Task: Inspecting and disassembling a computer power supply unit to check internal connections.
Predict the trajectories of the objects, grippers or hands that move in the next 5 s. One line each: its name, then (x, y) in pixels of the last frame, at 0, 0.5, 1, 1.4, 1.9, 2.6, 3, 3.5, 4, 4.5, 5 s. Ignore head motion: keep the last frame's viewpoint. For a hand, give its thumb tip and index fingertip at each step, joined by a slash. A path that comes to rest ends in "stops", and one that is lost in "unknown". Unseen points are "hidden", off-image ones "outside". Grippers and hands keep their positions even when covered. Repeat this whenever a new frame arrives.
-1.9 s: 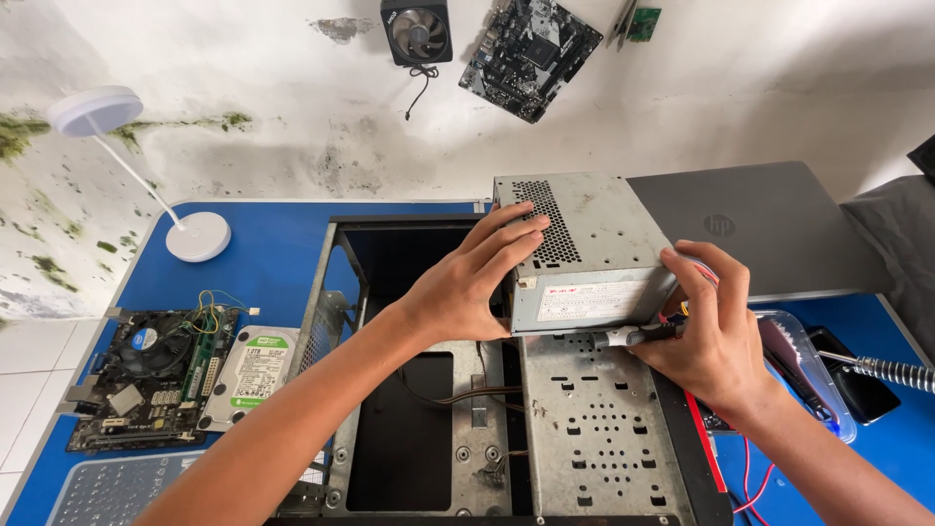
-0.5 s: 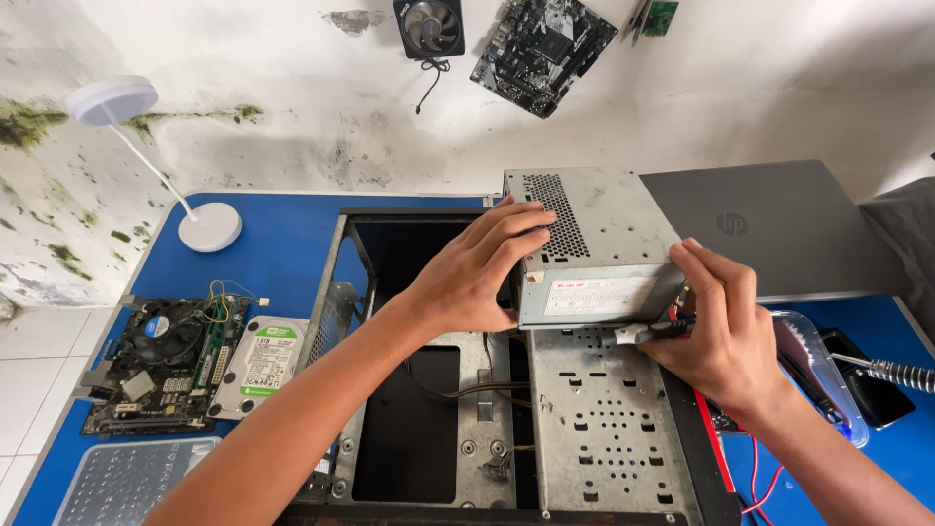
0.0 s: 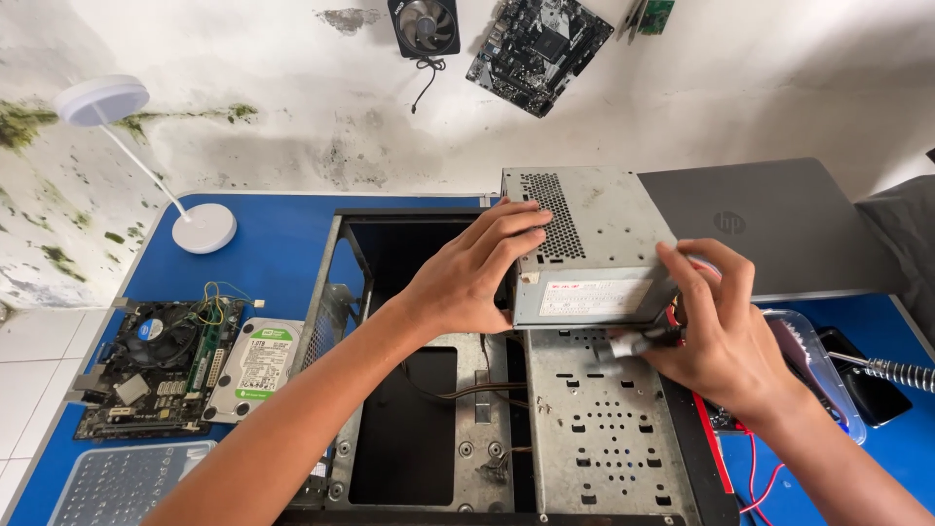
white and black screwdriver: (646, 342) (718, 348) (674, 323) (673, 324) (669, 330) (672, 328) (701, 344) (729, 276) (688, 205) (616, 229) (599, 215)
left hand: (527, 301)/(544, 239) (525, 305)/(547, 245) (545, 329)/(556, 229) (549, 326)/(556, 230) (537, 319)/(557, 233) (529, 315)/(558, 241) (520, 307)/(544, 243) (478, 288)/(506, 180) (503, 190)/(497, 194) (512, 186)/(517, 207) (530, 218)/(511, 208)
right hand: (619, 333)/(666, 251) (672, 342)/(705, 263) (700, 306)/(688, 235) (691, 304)/(684, 241) (690, 297)/(686, 244) (656, 304)/(677, 250) (635, 332)/(683, 265) (680, 266)/(683, 248) (647, 204)/(680, 249) (541, 240)/(642, 218) (539, 222)/(635, 233)

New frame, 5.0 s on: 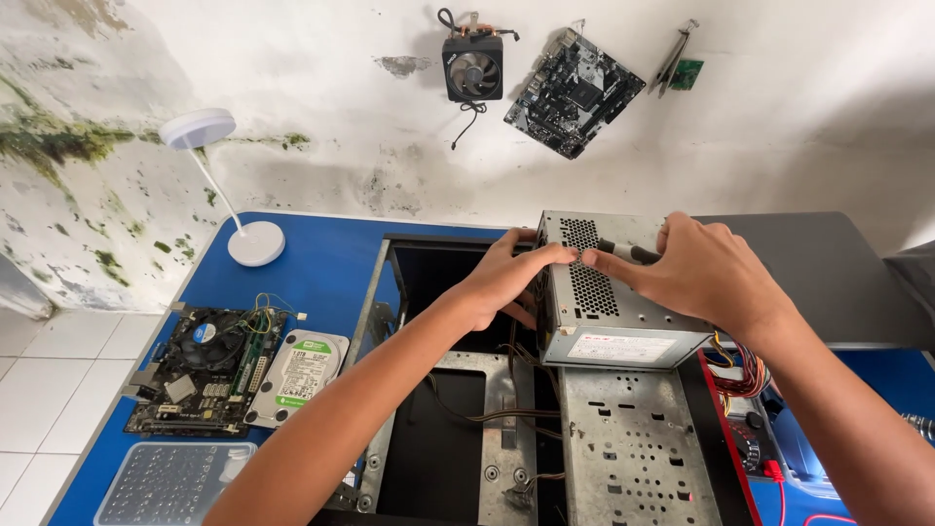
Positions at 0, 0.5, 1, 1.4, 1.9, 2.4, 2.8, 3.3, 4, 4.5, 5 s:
grey metal power supply unit: (619, 292) (615, 297) (616, 298) (628, 315) (621, 321) (621, 321) (625, 316) stops
white and black screwdriver: (637, 254) (636, 228) (636, 214) (628, 224) (625, 230) (620, 233) (625, 222) (688, 237) (706, 261) (711, 256) (767, 291)
left hand: (573, 253)/(551, 243) (574, 254)/(531, 252) (598, 258)/(532, 257) (602, 281)/(550, 295) (570, 264)/(542, 305) (565, 278)/(574, 293) (562, 272)/(569, 292) (567, 258)/(574, 271) (602, 226)/(585, 286) (597, 225)/(571, 277) (565, 230)/(562, 236)
right hand: (582, 258)/(670, 272) (581, 242)/(637, 236) (580, 230)/(632, 224) (578, 241)/(627, 229) (584, 248)/(622, 247) (579, 248)/(621, 243) (594, 227)/(618, 233) (681, 241)/(681, 234) (680, 257)/(689, 266) (677, 251)/(688, 271) (719, 261)/(720, 285)

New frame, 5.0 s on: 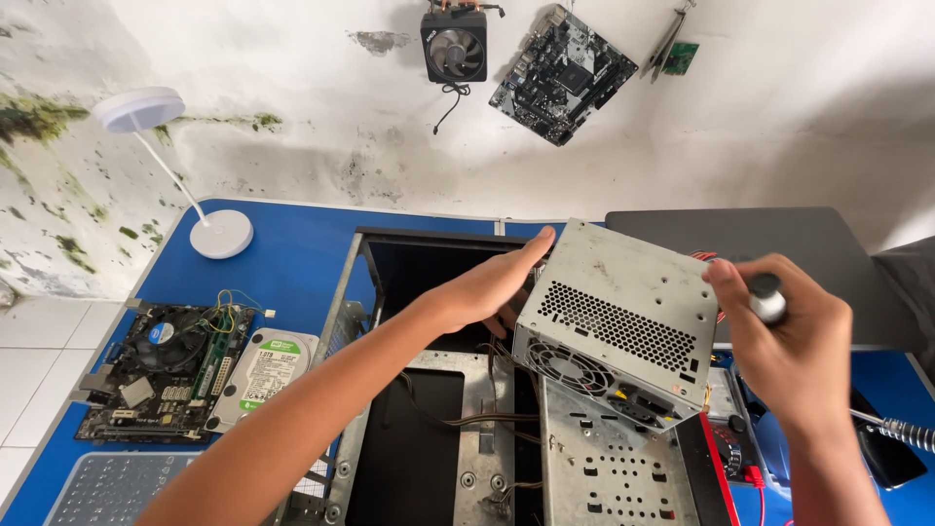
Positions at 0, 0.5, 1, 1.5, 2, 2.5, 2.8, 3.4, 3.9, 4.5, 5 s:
grey metal power supply unit: (618, 323) (619, 321) (619, 322) (621, 326) (627, 335) (632, 345) (632, 345) (631, 347) (635, 350) stops
white and black screwdriver: (767, 302) (728, 430) (688, 436) (686, 443) (665, 470) (736, 463) (727, 410) (715, 444) (727, 456) (728, 471) (725, 457)
left hand: (551, 232)/(548, 235) (550, 359)/(560, 221) (573, 307)/(582, 222) (572, 310)/(579, 219) (574, 329)/(582, 214) (576, 333)/(590, 226) (574, 334)/(588, 223) (574, 333)/(586, 223) (593, 248)/(599, 263) (589, 246)/(601, 271) (540, 359)/(579, 236)
right hand: (716, 269)/(716, 294) (657, 403)/(696, 360) (643, 434)/(695, 361) (628, 438)/(725, 375) (632, 455)/(688, 406) (641, 479)/(733, 358) (639, 483)/(754, 307) (643, 476)/(748, 311) (655, 470)/(746, 356) (658, 486)/(768, 352) (655, 475)/(758, 360)

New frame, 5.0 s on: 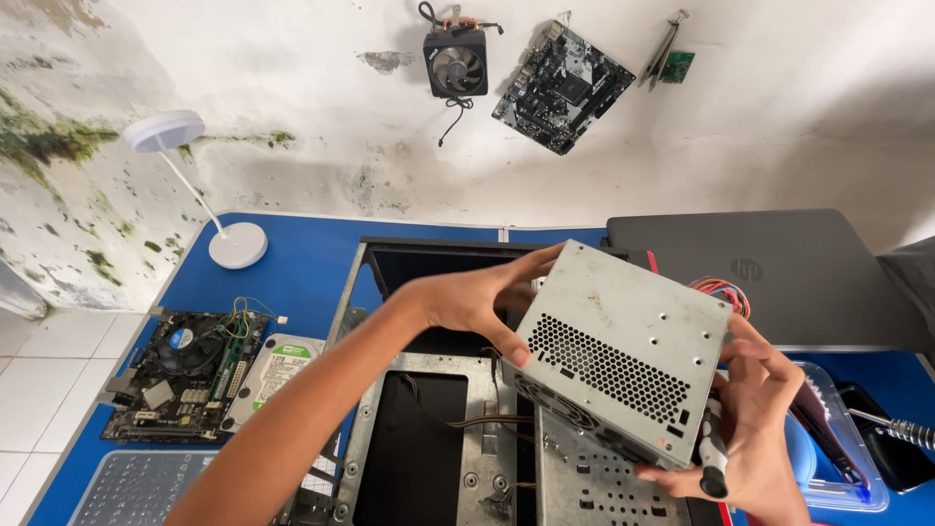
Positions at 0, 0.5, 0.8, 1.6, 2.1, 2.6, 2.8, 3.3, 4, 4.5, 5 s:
grey metal power supply unit: (621, 354) (621, 359) (617, 356) (618, 357) (613, 354) (603, 334) (602, 332) (602, 331) (600, 327) (600, 327) (616, 340)
white and black screwdriver: (711, 453) (731, 436) (728, 436) (734, 425) (722, 434) (716, 424) (719, 423) (720, 423) (718, 425) stops
left hand: (528, 358)/(570, 242) (521, 408)/(565, 250) (514, 395)/(546, 246) (513, 397)/(544, 248) (512, 392)/(547, 247) (505, 344)/(545, 267) (504, 342)/(541, 269) (503, 342)/(539, 278) (495, 316)/(534, 276) (494, 317)/(530, 279) (507, 363)/(533, 307)
right hand: (645, 472)/(741, 357) (697, 468)/(712, 300) (688, 462)/(706, 304) (690, 458)/(717, 306) (683, 462)/(713, 311) (659, 417)/(710, 320) (664, 405)/(704, 325) (665, 406)/(700, 332) (660, 414)/(700, 329) (658, 428)/(702, 328) (655, 454)/(714, 311)

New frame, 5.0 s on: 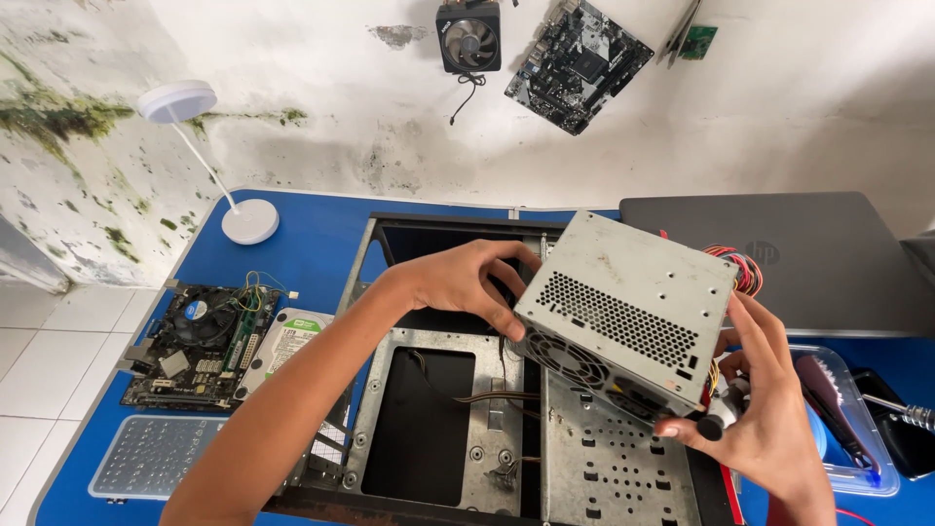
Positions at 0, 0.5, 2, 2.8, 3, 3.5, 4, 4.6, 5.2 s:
grey metal power supply unit: (627, 316) (632, 318) (652, 305) (738, 329) (755, 340) (770, 349) (752, 329) (692, 302) (647, 300)
white and black screwdriver: (725, 408) (727, 410) (774, 369) hidden hidden hidden hidden (809, 386) (773, 349)
left hand: (515, 335)/(543, 282) (530, 358)/(565, 220) (557, 349)/(547, 233) (629, 348)/(643, 310) (650, 379)/(687, 337) (656, 412)/(702, 384) (657, 452)/(646, 284) (622, 403)/(589, 223) (559, 369)/(562, 210)
right hand: (661, 430)/(728, 289) (673, 425)/(724, 274) (732, 338)/(722, 360) (868, 292)/(792, 263) (849, 314)/(778, 280) (856, 315)/(790, 285) (868, 323)/(805, 296) (798, 343)/(761, 345) (733, 345)/(728, 353)

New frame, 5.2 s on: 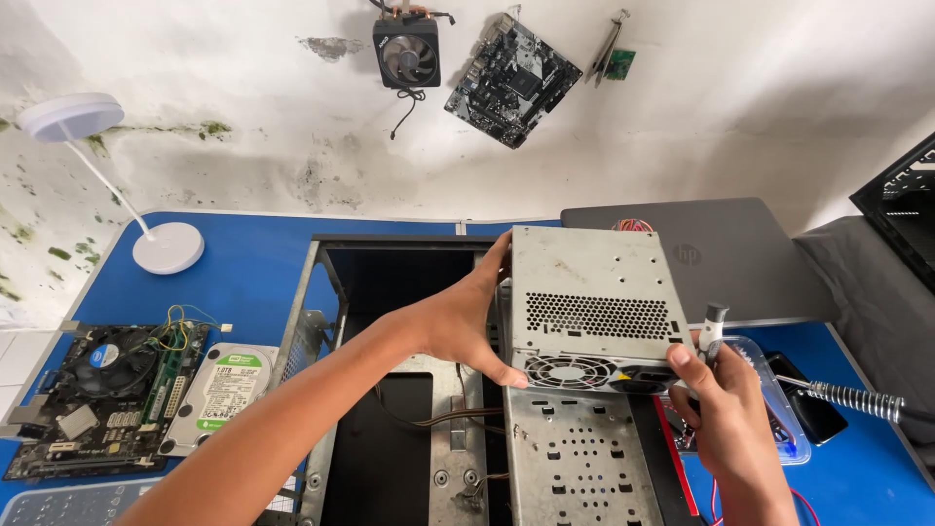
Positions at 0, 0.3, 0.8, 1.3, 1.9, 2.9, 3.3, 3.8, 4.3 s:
grey metal power supply unit: (598, 308) (581, 307) stops
white and black screwdriver: (709, 345) (688, 347) (722, 311) (676, 323) hidden (683, 356) stops
left hand: (522, 385)/(512, 225) (502, 375)/(506, 215) (503, 370)/(505, 216) (500, 370)/(502, 213) (502, 371)/(504, 213) (505, 370)/(509, 217) (504, 372)/(510, 216) (504, 360)/(513, 213) (507, 350)/(521, 211)
right hand: (675, 344)/(670, 352) (650, 361)/(648, 369) (725, 306)/(695, 300) (668, 334)/(661, 324) (678, 379)/(669, 344) (663, 382)/(659, 259) (659, 384)/(657, 243) (663, 394)/(655, 249) (656, 378)/(642, 232)

